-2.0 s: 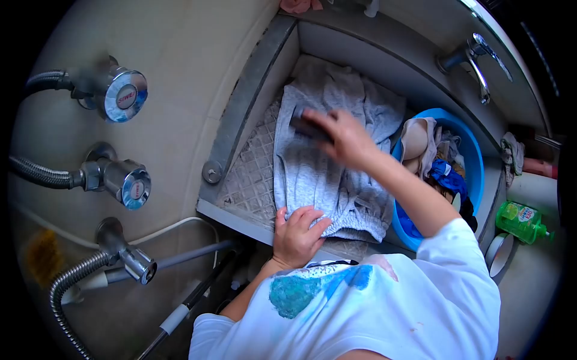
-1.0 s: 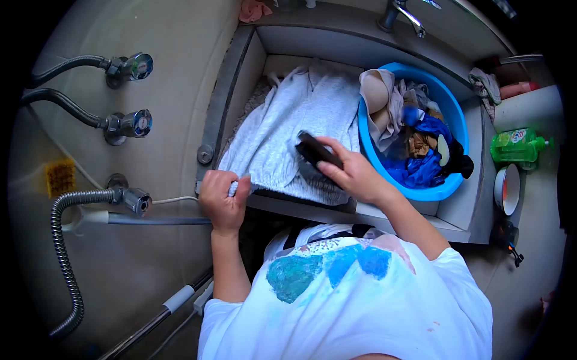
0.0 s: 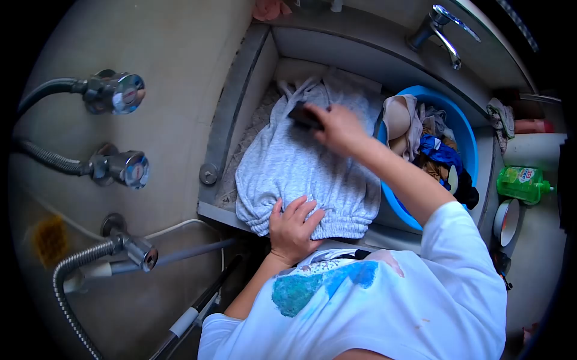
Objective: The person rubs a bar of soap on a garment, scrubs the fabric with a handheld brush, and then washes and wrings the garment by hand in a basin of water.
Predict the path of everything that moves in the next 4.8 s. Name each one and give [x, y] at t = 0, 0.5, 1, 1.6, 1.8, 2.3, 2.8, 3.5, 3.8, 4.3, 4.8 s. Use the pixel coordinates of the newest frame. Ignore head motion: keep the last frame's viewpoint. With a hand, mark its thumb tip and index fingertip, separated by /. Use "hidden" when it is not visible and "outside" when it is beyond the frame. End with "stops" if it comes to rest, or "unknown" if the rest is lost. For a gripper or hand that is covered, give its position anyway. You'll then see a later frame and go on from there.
light gray shorts: [311, 166] [309, 161] [311, 162] [309, 145] [303, 144] [301, 159] [300, 155] [300, 153] [302, 157] [315, 166] [302, 158]
dark scrub brush: [307, 117] [287, 121] [308, 96] [373, 156] [377, 145] [311, 135] [309, 131] [318, 110] [325, 146] [373, 194] [356, 159]
left hand: [322, 237]/[322, 215] [323, 237]/[320, 216] [316, 232]/[320, 215] [311, 201]/[312, 163] [308, 199]/[308, 181] [309, 228]/[314, 214] [311, 226]/[314, 214] [310, 223]/[314, 212] [314, 221]/[316, 211] [326, 243]/[320, 211] [321, 206]/[307, 207]
right hand: [318, 138]/[309, 110] [304, 138]/[288, 113] [316, 111]/[315, 88] [369, 166]/[375, 145] [373, 157]/[379, 136] [321, 153]/[316, 125] [320, 148]/[314, 122] [324, 126]/[335, 112] [333, 162]/[339, 140] [365, 214]/[370, 189] [354, 186]/[358, 147]

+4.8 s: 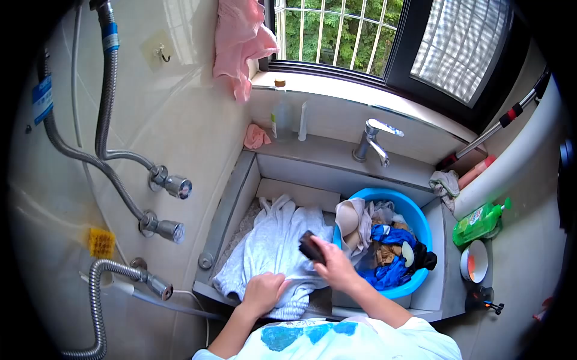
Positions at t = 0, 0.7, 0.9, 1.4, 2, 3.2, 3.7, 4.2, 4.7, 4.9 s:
light gray shorts: [275, 250] [277, 245] [278, 253] [279, 252] [279, 265] [278, 277] [281, 276] [286, 277] [280, 278] [277, 277]
dark scrub brush: [313, 248] [280, 266] [295, 223] [300, 215] [304, 227] [317, 265] [317, 271] [321, 276] [324, 273] [329, 271]
left hand: [290, 283]/[280, 285] [283, 285]/[269, 292] [283, 285]/[268, 293] [283, 282]/[269, 290] [265, 238]/[258, 228] [264, 273]/[257, 269] [263, 268]/[254, 265] [263, 271]/[254, 268] [267, 279]/[259, 277] [267, 281]/[259, 280]
right hand: [313, 267]/[313, 240] [292, 271]/[279, 249] [303, 234]/[298, 216] [306, 226]/[308, 206] [303, 240]/[305, 222] [318, 279]/[325, 256] [319, 285]/[325, 261] [323, 289]/[329, 265] [323, 285]/[328, 260] [324, 278]/[327, 257]

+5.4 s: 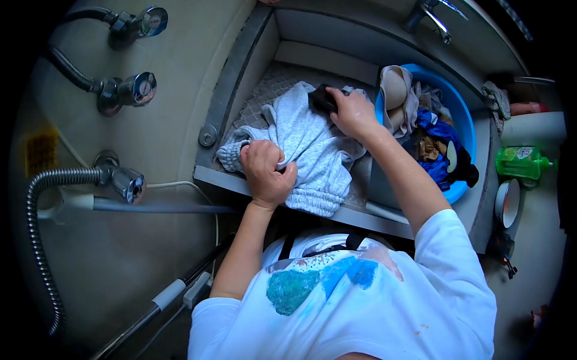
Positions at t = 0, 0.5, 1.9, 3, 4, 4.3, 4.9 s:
light gray shorts: [305, 148] [301, 156] [305, 147] [305, 154] [315, 151] [328, 129] [316, 129]
dark scrub brush: [325, 101] [305, 101] [336, 114] [327, 103] [309, 80] [406, 63] [292, 158]
left hand: [289, 161]/[278, 163] [290, 153]/[281, 151] [288, 87]/[265, 86] [282, 175]/[281, 175] [291, 153]/[283, 138] [255, 121]/[259, 104] [305, 187]/[298, 190]
right hand: [331, 114]/[329, 89] [311, 115]/[308, 91] [333, 120]/[343, 111] [334, 120]/[331, 93] [315, 91]/[320, 75] [408, 96]/[388, 68] [318, 166]/[293, 133]

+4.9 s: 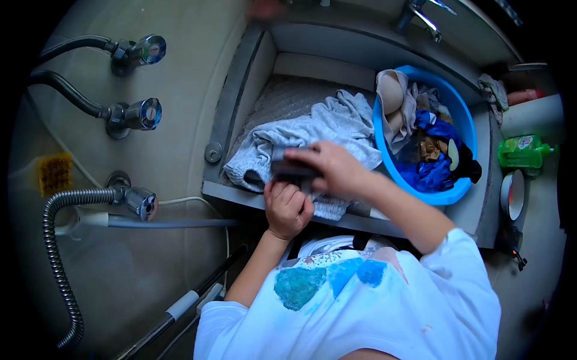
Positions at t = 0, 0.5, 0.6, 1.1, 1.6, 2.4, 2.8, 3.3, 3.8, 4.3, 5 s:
light gray shorts: [316, 139] [297, 163] [298, 160] [316, 143] [318, 148] [317, 139] [301, 159] [316, 120] [300, 126] stops
dark scrub brush: [294, 169] [300, 141] [304, 113] [390, 132] [390, 143] [279, 148] [318, 103] [336, 16] [360, 130] [331, 115] [340, 93]
left hand: [308, 196]/[302, 199] [308, 196]/[301, 202] [308, 196]/[301, 202] [347, 166]/[339, 143] [247, 150]/[255, 150] [277, 188]/[268, 192] [279, 181]/[270, 178] [263, 121]/[249, 108] [286, 189]/[280, 179] [293, 192]/[287, 182] [292, 189]/[288, 180]
right hand: [320, 175]/[294, 145] [317, 158]/[297, 130] [321, 129]/[307, 104] [385, 138]/[388, 109] [383, 153]/[387, 118] [294, 152]/[279, 122] [319, 112]/[330, 88] [331, 24]/[326, 14] [361, 137]/[361, 108] [332, 131]/[324, 106] [336, 105]/[340, 81]

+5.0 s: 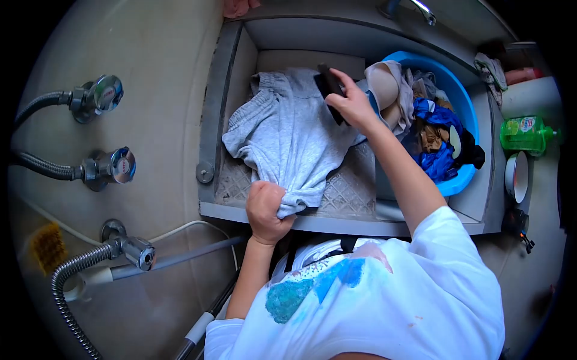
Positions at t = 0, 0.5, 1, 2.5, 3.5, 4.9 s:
light gray shorts: [290, 137] [317, 129] [303, 141] [276, 149] [293, 141] [293, 139]
dark scrub brush: [331, 90] [422, 151] [402, 182] [303, 100] [327, 123] [274, 104]
left hand: [292, 204]/[286, 196] [329, 188]/[320, 168] [279, 109]/[257, 99] [263, 201]/[239, 197] [268, 151]/[237, 128] [273, 187]/[267, 191]
right hand: [328, 104]/[329, 76] [416, 167]/[422, 132] [405, 203]/[406, 166] [314, 123]/[301, 91] [331, 141]/[328, 103] [286, 114]/[269, 93]

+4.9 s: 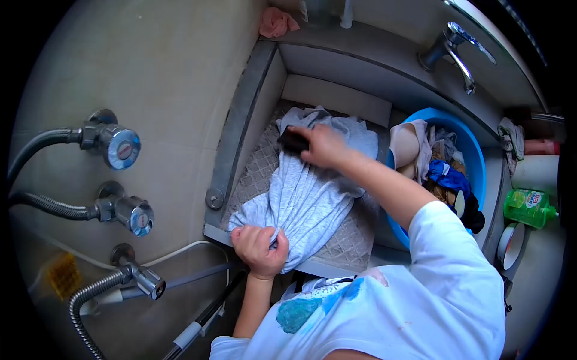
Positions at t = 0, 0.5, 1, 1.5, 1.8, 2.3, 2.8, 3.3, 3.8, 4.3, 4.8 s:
light gray shorts: [307, 189] [306, 193] [305, 213] [323, 219] [321, 197] [327, 188] [329, 191] [332, 198] [330, 196] [304, 194] [303, 197]
dark scrub brush: [294, 140] [308, 122] [384, 150] [381, 220] [377, 240] [408, 213] [413, 210] stops
pale soap bar: [460, 203] [460, 203] [460, 203] [460, 203] [460, 203] [460, 203] [460, 202] [462, 198] [458, 214] [407, 192] [329, 164]
left hand: [279, 231]/[274, 236] [280, 228]/[273, 233] [265, 239]/[259, 244] [302, 235]/[290, 231] [305, 188]/[300, 185] [313, 181]/[304, 177] [316, 177]/[300, 180] [331, 185]/[321, 182] [329, 167]/[333, 166] [312, 165]/[324, 158] [305, 161]/[318, 155]
right hand: [304, 154]/[291, 129] [312, 132]/[315, 112] [382, 184]/[377, 142] [384, 243]/[384, 208] [385, 258]/[383, 226] [410, 234]/[421, 205] [460, 205]/[466, 198] [455, 197]/[464, 193] [472, 192]/[474, 184] [317, 144]/[316, 133] [322, 131]/[326, 117]

